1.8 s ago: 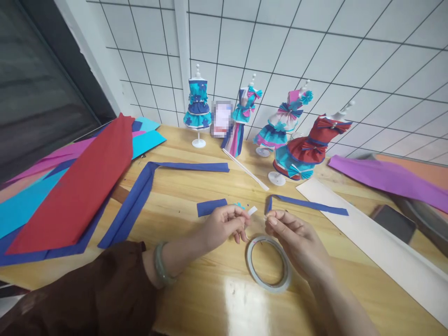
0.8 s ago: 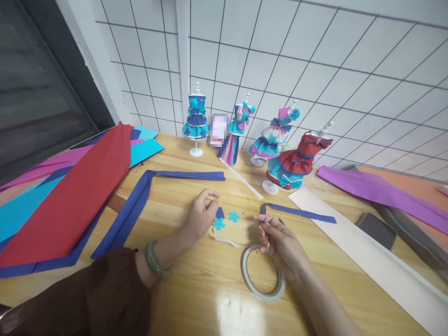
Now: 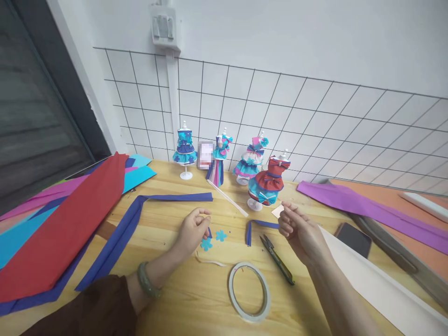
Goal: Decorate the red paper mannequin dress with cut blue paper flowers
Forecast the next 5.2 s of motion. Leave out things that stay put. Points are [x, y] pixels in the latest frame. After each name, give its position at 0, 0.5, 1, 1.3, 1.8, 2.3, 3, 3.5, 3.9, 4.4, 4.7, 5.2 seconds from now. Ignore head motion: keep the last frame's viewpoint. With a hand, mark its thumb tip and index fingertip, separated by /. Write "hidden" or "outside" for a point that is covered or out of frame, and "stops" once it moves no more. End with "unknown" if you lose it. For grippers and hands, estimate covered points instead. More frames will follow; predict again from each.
left hand: [211, 217]/[210, 216] [248, 175]/[244, 170] [298, 152]/[290, 149] [288, 153]/[288, 152] [282, 151]/[281, 150] [277, 150]/[280, 149] [277, 151]/[280, 149] [282, 153]/[282, 151] [284, 154]/[283, 153] stops
right hand: [286, 208]/[284, 205] [341, 176]/[339, 179] [386, 178]/[377, 182] [389, 178]/[382, 183] [388, 182]/[386, 185] [366, 181]/[369, 182] [353, 181]/[353, 183] [345, 184]/[344, 183] [312, 189]/[311, 183] [290, 196]/[295, 186] [286, 196]/[291, 186] [284, 199]/[290, 190]

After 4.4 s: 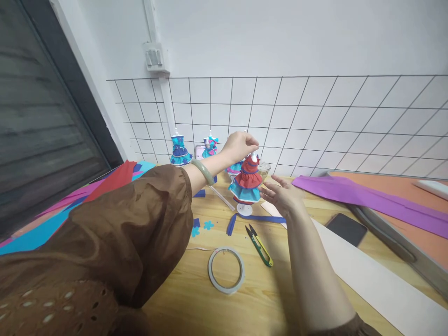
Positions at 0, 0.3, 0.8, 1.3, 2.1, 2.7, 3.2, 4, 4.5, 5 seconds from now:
red paper dress mannequin: [248, 181] [248, 181] [247, 180] [247, 180] [248, 182] [241, 179] stops
left hand: [257, 149]/[259, 147] [257, 149]/[258, 148] [255, 148]/[256, 148] [255, 149]/[257, 148] [257, 149]/[258, 146] [248, 147]/[248, 145] [247, 149]/[250, 146] [235, 156]/[238, 145] [240, 199]/[241, 202] [240, 199]/[241, 199]
right hand: [264, 184]/[272, 176] [261, 185]/[270, 176] [265, 189]/[273, 181] [259, 190]/[266, 183] [254, 190]/[265, 183] [259, 191]/[266, 184] [252, 192]/[258, 185] [247, 196]/[258, 186] stops

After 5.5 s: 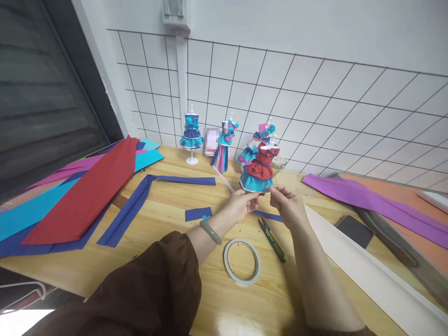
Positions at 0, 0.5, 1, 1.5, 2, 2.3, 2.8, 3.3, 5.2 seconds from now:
left hand: [261, 194]/[260, 194] [260, 194]/[258, 193] [261, 193]/[260, 193] [260, 192]/[260, 194] [259, 193]/[260, 195] [261, 192]/[262, 195] [262, 192]/[261, 196] [259, 193]/[259, 195] [283, 241]/[277, 243]
right hand: [271, 188]/[270, 189] [264, 189]/[262, 190] [264, 189]/[262, 189] [262, 189]/[262, 188] [263, 191]/[265, 190] [263, 190]/[266, 191] [264, 191]/[265, 191] [270, 188]/[273, 194] [258, 219]/[255, 208]

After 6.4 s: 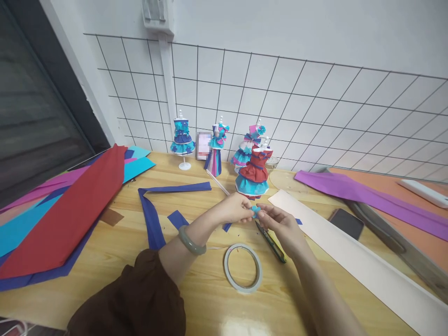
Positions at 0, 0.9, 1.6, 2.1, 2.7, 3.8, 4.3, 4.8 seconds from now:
blue paper flower: [255, 209] [258, 193] [254, 192] [253, 191] [254, 190] hidden hidden hidden
left hand: [255, 215]/[253, 220] [254, 196]/[258, 194] [251, 196]/[255, 193] [249, 195]/[255, 195] [251, 198]/[255, 196] [175, 235]/[175, 237] [177, 242]/[174, 246] [179, 242]/[178, 242]
right hand: [259, 213]/[255, 207] [263, 195]/[264, 195] [257, 192]/[259, 191] [270, 193]/[268, 191] [262, 205]/[256, 193] [286, 154]/[286, 152] [257, 140]/[265, 150] [261, 139]/[270, 146]

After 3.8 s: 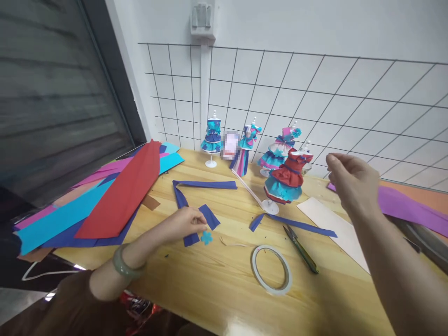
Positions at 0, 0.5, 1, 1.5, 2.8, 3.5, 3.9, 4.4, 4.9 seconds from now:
blue paper flower: [206, 237] [207, 238] [208, 237] [212, 220] [211, 221] [206, 229] stops
left hand: [209, 225]/[207, 227] [208, 232]/[205, 236] [209, 232]/[207, 233] [208, 219]/[207, 222] [208, 223]/[210, 216] [208, 223]/[210, 217] [226, 197]/[227, 192] [283, 168]/[281, 159] [289, 164]/[285, 155]
right hand: [330, 159]/[328, 157] [297, 142]/[304, 153] [303, 141]/[311, 149] [312, 131]/[320, 141] unknown

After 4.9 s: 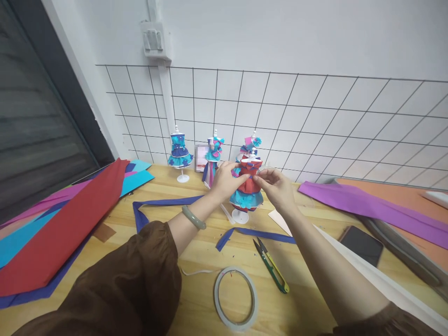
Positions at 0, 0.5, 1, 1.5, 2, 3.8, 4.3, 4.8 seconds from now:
left hand: [248, 175]/[244, 166] [250, 176]/[246, 167] [250, 177]/[244, 167] [248, 180]/[240, 163] [219, 189]/[216, 177] unknown
right hand: [255, 177]/[259, 176] [254, 176]/[258, 177] [258, 178]/[261, 174] [280, 209]/[282, 206] [297, 247]/[297, 244] [287, 268]/[285, 270] [286, 271]/[284, 271] [290, 268]/[286, 269]

